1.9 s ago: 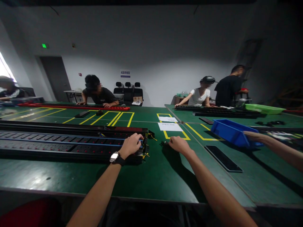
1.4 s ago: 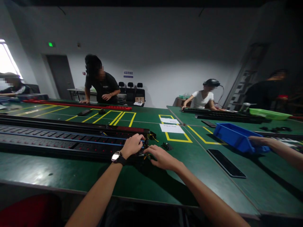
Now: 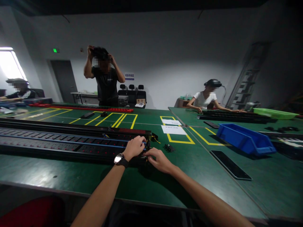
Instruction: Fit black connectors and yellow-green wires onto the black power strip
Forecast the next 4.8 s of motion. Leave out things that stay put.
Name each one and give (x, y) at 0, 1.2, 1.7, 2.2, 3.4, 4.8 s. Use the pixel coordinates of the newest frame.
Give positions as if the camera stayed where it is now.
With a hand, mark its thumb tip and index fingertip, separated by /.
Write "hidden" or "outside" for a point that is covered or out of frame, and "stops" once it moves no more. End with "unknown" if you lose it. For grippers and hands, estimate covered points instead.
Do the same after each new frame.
black plastic end cover: (146, 158) (163, 143) (175, 141) (176, 141) (175, 142) hidden
left hand: (143, 143)/(145, 142) (148, 145)/(147, 146) (145, 145)/(145, 146) (144, 139)/(144, 142) (163, 157)/(161, 155) (146, 146)/(146, 147)
right hand: (149, 157)/(143, 158) (165, 141)/(164, 143) (178, 138)/(178, 138) (181, 139)/(180, 139) (179, 137)/(179, 139) (153, 137)/(155, 141)

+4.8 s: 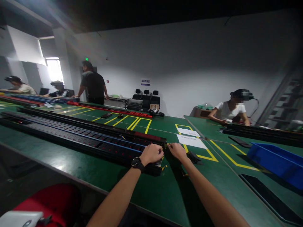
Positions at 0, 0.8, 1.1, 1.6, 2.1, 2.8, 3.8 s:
small black connector: (167, 146) (178, 148) (180, 146) stops
right hand: (168, 145)/(170, 149) (179, 145)/(179, 150) (190, 148)/(190, 152) (187, 148)/(187, 151) (172, 146)/(172, 146) (168, 144)/(166, 141) unknown

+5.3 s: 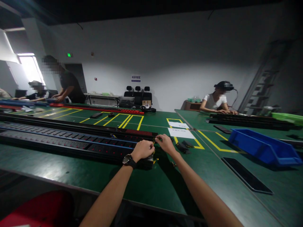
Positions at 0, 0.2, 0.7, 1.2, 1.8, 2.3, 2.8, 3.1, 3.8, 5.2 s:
right hand: (157, 139)/(156, 138) (154, 140)/(154, 141) (154, 140)/(154, 140) (151, 135)/(150, 138) (179, 149)/(182, 152) (178, 151)/(178, 153) (180, 142)/(180, 146) unknown

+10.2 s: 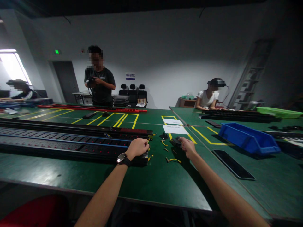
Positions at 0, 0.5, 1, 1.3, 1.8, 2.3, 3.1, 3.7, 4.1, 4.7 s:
long yellow-green wire: (174, 160) (174, 160) (174, 160) (174, 160) (174, 160) (157, 152) (155, 149) (152, 150) (150, 153) (149, 154)
left hand: (148, 145)/(147, 148) (148, 145)/(147, 148) (148, 145)/(146, 148) (148, 145)/(146, 148) (148, 144)/(146, 148) (150, 143)/(148, 145) (154, 149)/(154, 149) (149, 147)/(150, 148) (146, 149)/(147, 150) (146, 153)/(147, 154)

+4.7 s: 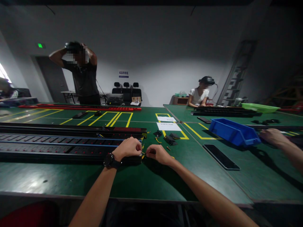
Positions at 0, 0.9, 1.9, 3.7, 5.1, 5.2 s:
black plastic connector block: (169, 141) (169, 141) (169, 139) (168, 139) (175, 138) (176, 138)
black plastic end cover: (174, 137) (174, 137) hidden hidden hidden (180, 140)
long yellow-green wire: (143, 153) (146, 153) (168, 156) stops
right hand: (147, 155)/(146, 155) (150, 155)/(147, 156) (177, 138)/(175, 139) (171, 139)/(171, 137) unknown

